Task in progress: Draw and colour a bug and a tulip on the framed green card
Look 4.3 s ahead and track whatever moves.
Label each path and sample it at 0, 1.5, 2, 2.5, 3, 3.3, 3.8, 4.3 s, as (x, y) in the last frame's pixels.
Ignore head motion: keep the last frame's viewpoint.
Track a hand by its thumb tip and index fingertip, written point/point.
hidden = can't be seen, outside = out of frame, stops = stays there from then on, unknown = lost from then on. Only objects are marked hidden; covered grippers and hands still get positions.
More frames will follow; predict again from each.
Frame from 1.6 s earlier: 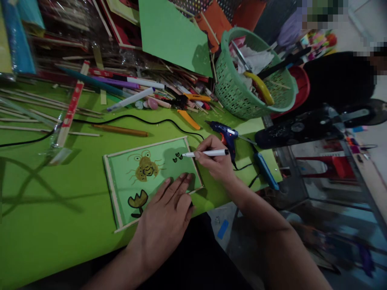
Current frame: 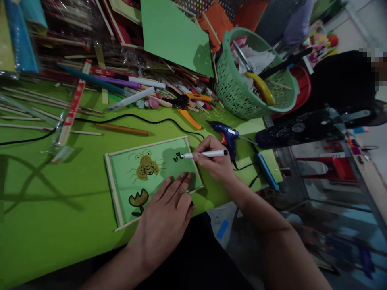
right hand: (194, 154)/(199, 155) (196, 153)/(195, 148) (194, 153)/(196, 151) (192, 154)/(196, 154) stops

